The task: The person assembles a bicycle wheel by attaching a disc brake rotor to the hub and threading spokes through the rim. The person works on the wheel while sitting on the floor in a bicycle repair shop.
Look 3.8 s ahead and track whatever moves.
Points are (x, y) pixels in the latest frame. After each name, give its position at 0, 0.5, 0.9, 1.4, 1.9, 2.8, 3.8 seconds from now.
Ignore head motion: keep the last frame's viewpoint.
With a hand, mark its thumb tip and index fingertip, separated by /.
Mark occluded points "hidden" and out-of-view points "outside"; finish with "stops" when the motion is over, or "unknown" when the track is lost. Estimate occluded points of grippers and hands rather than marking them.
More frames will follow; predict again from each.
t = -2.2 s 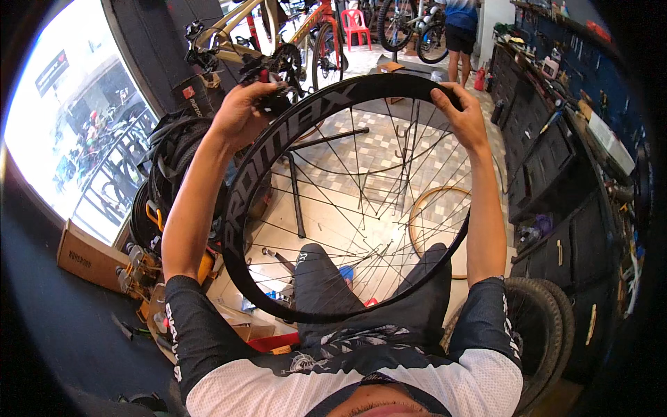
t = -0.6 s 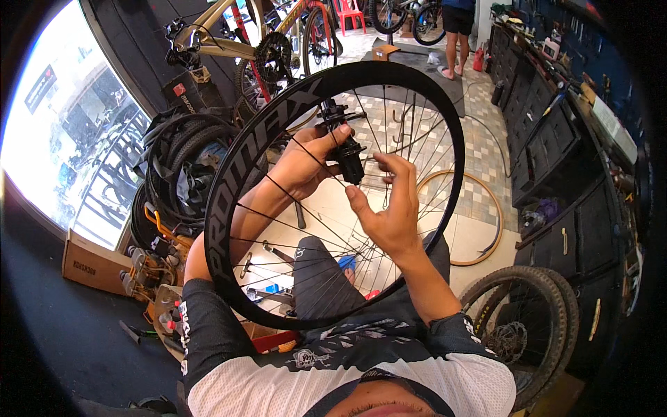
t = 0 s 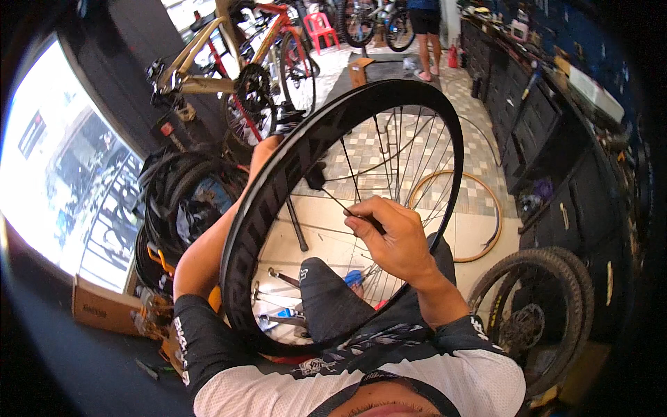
black bicycle rim with spokes: (340, 214) (359, 208) (351, 210) (352, 209) (361, 209) (363, 212) (358, 215)
black wheel hub: (302, 151) (351, 169) (344, 192) (348, 196) (362, 190) (368, 191) (370, 186)
left hand: (298, 151)/(303, 143) (326, 149)/(347, 135) (334, 166)/(345, 172) (333, 178)/(340, 164) (363, 174)/(365, 159) (367, 170)/(367, 160) (373, 162)/(369, 161)
right hand: (348, 223)/(354, 213) (369, 226)/(374, 216) (368, 219)/(359, 207) (374, 220)/(385, 214) (380, 224)/(384, 214) (390, 225)/(386, 217) (395, 177)/(389, 172)

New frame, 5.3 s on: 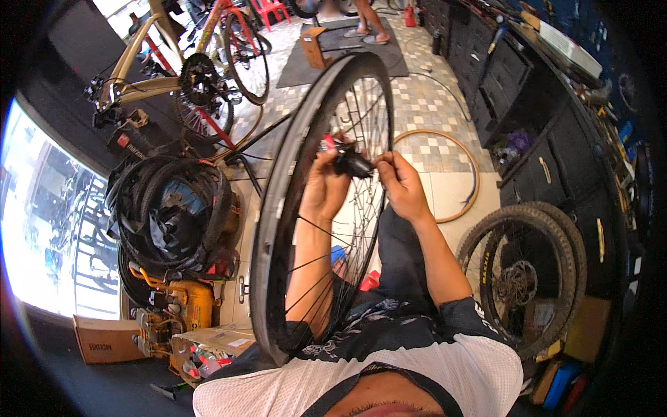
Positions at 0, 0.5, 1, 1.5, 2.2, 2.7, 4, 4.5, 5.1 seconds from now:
black wheel hub: (346, 158) (351, 153) (346, 162) (339, 165) (331, 170) (332, 171) (325, 182) stops
left hand: (328, 151)/(341, 135) (326, 140)/(356, 138) (327, 144)/(345, 144) (319, 146)/(333, 148) (320, 155)/(327, 151) (329, 157)/(328, 153) (318, 169)/(320, 160) (315, 169)/(325, 171) (316, 169)/(325, 171)
right hand: (377, 166)/(373, 164) (404, 194)/(395, 169) (389, 209)/(375, 190) (381, 208)/(368, 192) (350, 200)/(354, 188) (365, 207)/(364, 192) (315, 154)/(322, 151) (311, 149)/(317, 151) (315, 135)/(319, 137)

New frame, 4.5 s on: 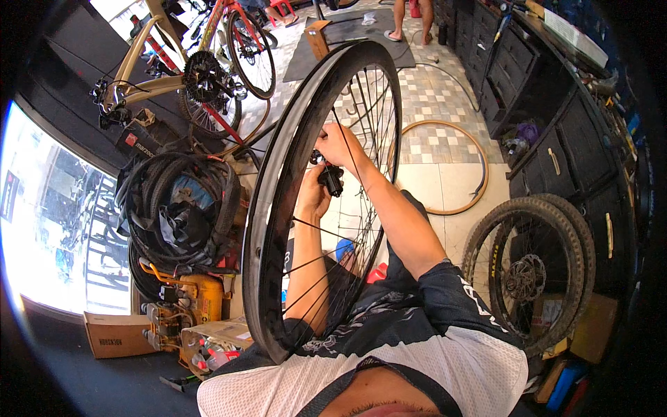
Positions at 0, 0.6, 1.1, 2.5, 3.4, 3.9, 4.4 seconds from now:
black wheel hub: (327, 174) (328, 174) (332, 179) (302, 169) (300, 164) stops
left hand: (320, 161)/(330, 162) (321, 161)/(330, 163) (317, 164)/(323, 169) (289, 167)/(286, 150) (286, 162)/(284, 144) stops
right hand: (315, 141)/(321, 143) (319, 127)/(323, 129) (309, 122)/(312, 121) (320, 131)/(314, 126) (321, 136)/(309, 132) stops

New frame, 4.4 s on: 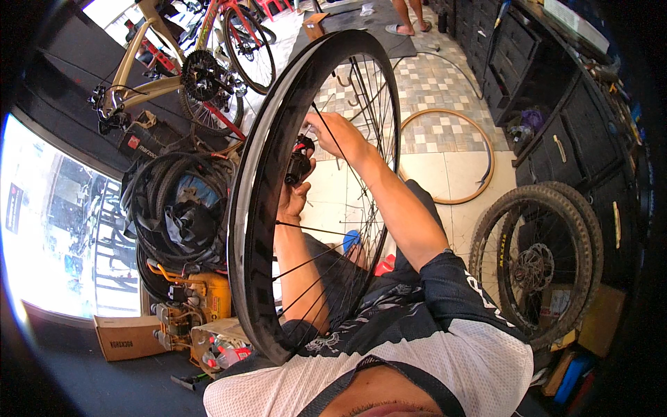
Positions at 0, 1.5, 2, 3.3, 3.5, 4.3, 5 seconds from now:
black wheel hub: (299, 161) (296, 167) hidden (315, 176) (318, 181) (322, 177) (340, 202)
left hand: (285, 160)/(284, 142) (284, 170)/(284, 159) (294, 168)/(295, 159) (307, 172)/(306, 161) (314, 172)/(312, 158) (317, 172)/(315, 160) (294, 149)/(300, 155)
right hand: (317, 129)/(307, 126) (293, 226)/(282, 222) (277, 182)/(269, 175) (292, 124)/(294, 107) (293, 133)/(282, 116) (301, 135)/(301, 134) (335, 160)/(335, 159)

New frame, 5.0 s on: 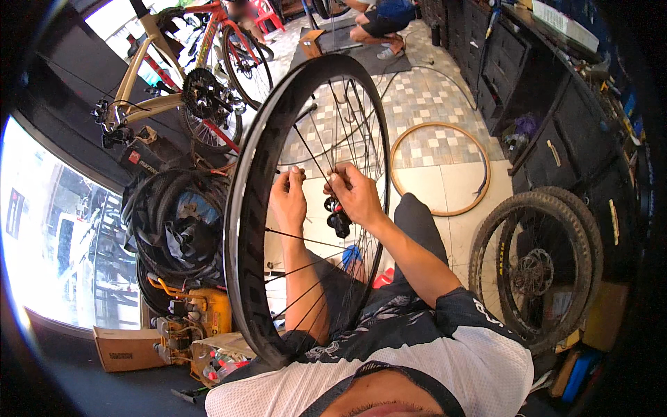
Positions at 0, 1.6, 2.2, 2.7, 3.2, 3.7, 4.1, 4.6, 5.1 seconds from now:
black bicycle rim with spokes: (307, 208) (325, 213) (308, 213) (310, 215) (312, 214) (312, 214) (316, 211) (307, 210) (316, 205)
black wheel hub: (338, 217) (365, 206) (351, 204) (373, 248) (394, 131) (379, 119) (377, 119) (370, 127) (382, 128)
pair of loose black spokes: (336, 179) (404, 128) (404, 137) (404, 169) (371, 47) (343, 41) (343, 45) (330, 50) (365, 50)
left hand: (293, 166)/(299, 172) (282, 176)/(296, 168) (287, 169)/(298, 167) (318, 174)/(331, 160) (293, 174)/(303, 156) (284, 184)/(270, 152) (311, 173)/(299, 140) (288, 182)/(296, 165) (310, 179)/(303, 150)
right hand: (333, 176)/(332, 175) (407, 132)/(394, 135) (404, 146)/(397, 150) (406, 176)/(400, 183) (377, 53)/(366, 54) (348, 45)/(345, 54) (348, 49)/(345, 57) (335, 54)/(334, 59) (374, 51)/(365, 55)

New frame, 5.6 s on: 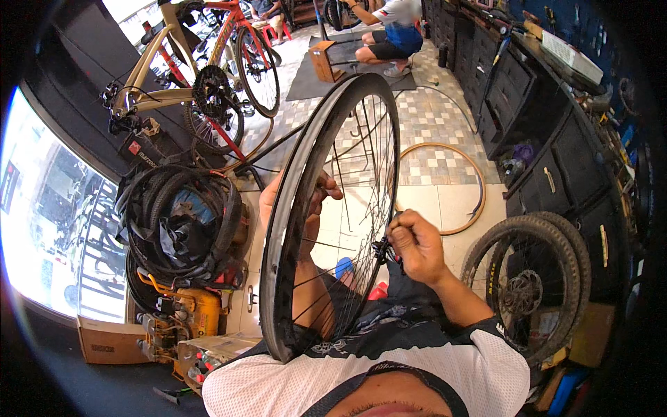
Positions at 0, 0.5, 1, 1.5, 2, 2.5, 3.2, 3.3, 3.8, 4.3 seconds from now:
black wheel hub: (386, 250) (376, 244) (374, 242) (374, 241) (367, 238) (365, 237) (362, 238) (364, 238) (365, 238) (370, 242)
pair of loose black spokes: (397, 217) (384, 216) (380, 214) (380, 214) (375, 213) (372, 213) (370, 212) (372, 212) (374, 211) (381, 199)
left hand: (312, 201)/(311, 165) (319, 199)/(321, 169) (326, 196)/(322, 171) (325, 206)/(328, 167) (325, 191)/(332, 174) (328, 192)/(334, 172) (324, 193)/(344, 177) (330, 193)/(348, 177) (331, 187)/(343, 174) (338, 204)/(342, 167)
right hand: (394, 229)/(390, 230) (379, 227)/(379, 227) (377, 225)/(377, 225) (378, 225)/(377, 225) (372, 221)/(370, 222) (369, 222)/(367, 221) (367, 222)/(366, 221) (368, 221)/(367, 221) (374, 219)/(368, 218) (383, 206)/(374, 206)

